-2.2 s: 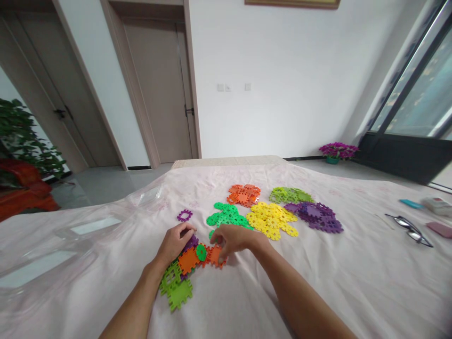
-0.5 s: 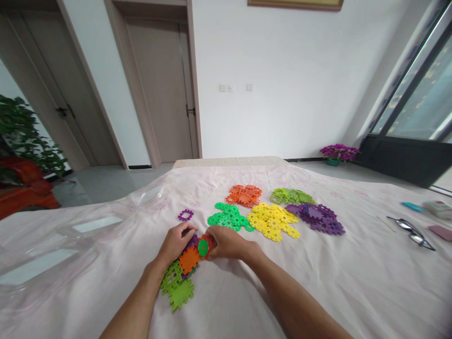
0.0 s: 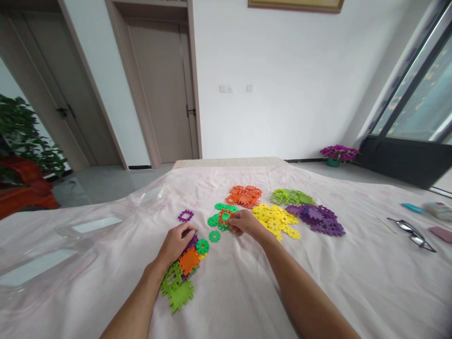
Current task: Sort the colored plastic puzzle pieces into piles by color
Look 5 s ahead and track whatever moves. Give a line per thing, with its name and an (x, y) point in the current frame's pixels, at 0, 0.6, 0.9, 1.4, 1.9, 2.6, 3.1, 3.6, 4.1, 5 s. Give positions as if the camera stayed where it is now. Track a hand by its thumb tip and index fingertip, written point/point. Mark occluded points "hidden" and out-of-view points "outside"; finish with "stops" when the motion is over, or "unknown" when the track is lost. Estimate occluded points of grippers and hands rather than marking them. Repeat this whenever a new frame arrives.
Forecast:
green round piece: (203, 247) (203, 247) (203, 248) (219, 223) hidden hidden hidden hidden hidden hidden
green round piece: (215, 236) (215, 236) (215, 236) (215, 236) (221, 222) hidden hidden hidden hidden hidden
right hand: (228, 220)/(231, 224) (214, 233)/(212, 226) (204, 255)/(206, 244) (218, 228)/(214, 223) (222, 226)/(218, 216) (223, 236)/(225, 220) (227, 229)/(229, 221) (225, 220)/(222, 208) (253, 218)/(246, 217) (200, 257)/(199, 246)

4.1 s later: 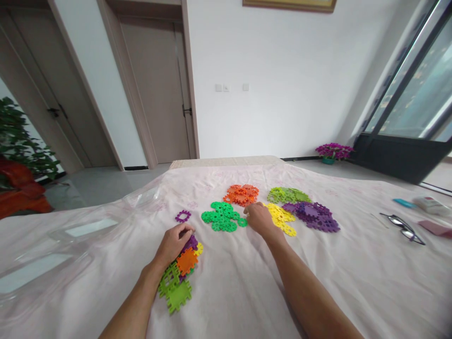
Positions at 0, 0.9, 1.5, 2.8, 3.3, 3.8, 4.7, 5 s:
yellow gear piece: (199, 249) (198, 250) (205, 238) hidden hidden hidden hidden hidden
orange square piece: (186, 262) (186, 262) (186, 262) (186, 270) (191, 273) (202, 253) (239, 198) (239, 198)
left hand: (191, 230)/(194, 232) (191, 230)/(194, 232) (189, 229)/(191, 230) (189, 230)/(192, 230) (188, 230)/(191, 230) (188, 230)/(191, 230) (185, 226)/(188, 225) (185, 225)/(187, 224)
right hand: (250, 216)/(243, 216) (198, 257)/(197, 246) (207, 244)/(207, 234) (190, 277)/(188, 252) (194, 271)/(196, 262) (201, 261)/(204, 255) (202, 238)/(200, 232) (186, 269)/(177, 248)

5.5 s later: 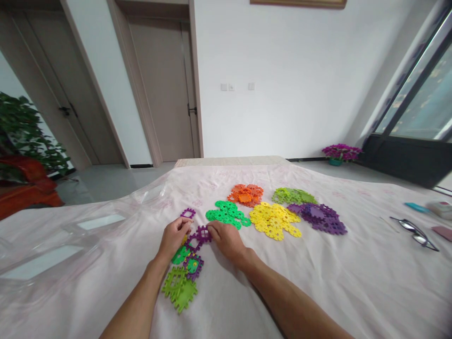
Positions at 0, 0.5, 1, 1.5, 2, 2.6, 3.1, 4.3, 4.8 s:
small purple gear piece: (203, 234) (260, 193) hidden hidden hidden hidden hidden hidden hidden
purple square frame piece: (193, 243) (193, 243) (193, 243) (193, 243) (193, 243) (193, 243) (193, 243) (192, 240) (241, 204)
right hand: (209, 227)/(206, 232) (264, 196)/(265, 195) (306, 202)/(310, 201) (282, 191)/(294, 185) unknown

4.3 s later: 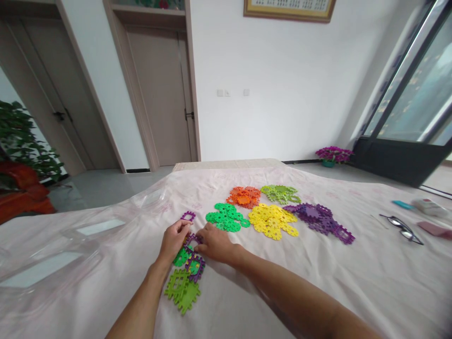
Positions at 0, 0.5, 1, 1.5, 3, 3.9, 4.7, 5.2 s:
purple square frame piece: (193, 242) (240, 206) hidden hidden hidden hidden hidden hidden
purple square frame piece: (195, 266) (195, 266) (195, 266) (195, 266) (229, 212) (300, 200) stops
green round piece: (194, 266) (194, 266) (194, 266) (194, 266) (210, 233) (209, 235) (210, 233) (226, 222)
yellow round piece: hidden (186, 242) (186, 242) (181, 239) (205, 220) stops
green round pieces: (181, 257) (181, 257) (181, 257) (184, 255) (202, 237) (204, 241) stops
lime square frame pieces: (177, 285) (177, 285) (177, 285) (182, 286) (211, 247) (217, 248) stops
lime solid square piece: (187, 297) (187, 297) (187, 297) (184, 295) (208, 251) (205, 252) (205, 252) hidden
left hand: (190, 224)/(192, 224) (193, 226)/(193, 226) (193, 226)/(193, 226) (180, 291)/(187, 242) (206, 238)/(206, 221) (187, 230)/(189, 225) (188, 232)/(192, 228) (203, 230)/(204, 220)
right hand: (195, 249)/(198, 239) (241, 208)/(242, 209) (284, 201)/(289, 203) (225, 231)/(221, 229) (235, 215)/(235, 216) (275, 199)/(277, 199) (215, 232)/(215, 233) (227, 221)/(222, 218)

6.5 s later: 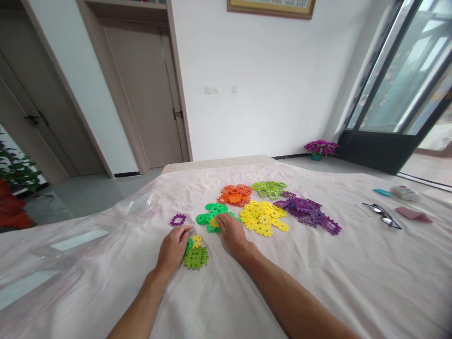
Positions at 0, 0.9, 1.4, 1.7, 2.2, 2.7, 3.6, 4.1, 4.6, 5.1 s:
yellow gear piece: (196, 241) (196, 241) (199, 241) (199, 243) (209, 228) hidden hidden hidden hidden hidden
green round pieces: (189, 245) (189, 245) (189, 245) (189, 245) (189, 245) (189, 245) (184, 250) (192, 237) (210, 222) hidden
lime square frame pieces: (196, 256) (196, 256) (196, 256) (196, 256) (196, 256) (196, 256) (196, 256) (196, 256) (196, 256) (191, 267)
left hand: (187, 233)/(192, 228) (188, 234)/(193, 232) (192, 236)/(198, 232) (192, 236)/(197, 231) (184, 232)/(189, 232) (180, 232)/(184, 232) stops
right hand: (218, 219)/(215, 220) (207, 233)/(203, 228) (200, 246)/(197, 238) (199, 250)/(197, 240) (215, 224)/(213, 225) (250, 205)/(248, 205) (192, 252)/(183, 245) (197, 240)/(194, 239) (210, 223)/(207, 221) (197, 266)/(195, 255)

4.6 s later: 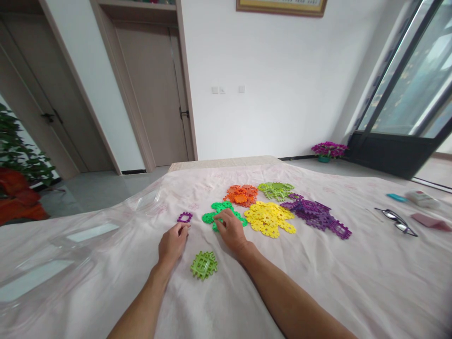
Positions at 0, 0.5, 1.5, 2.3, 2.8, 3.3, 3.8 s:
lime solid square piece: hidden hidden (204, 260) (204, 260) (205, 260) (220, 228) (273, 193)
right hand: (217, 222)/(213, 220) (204, 264)/(201, 253) unknown

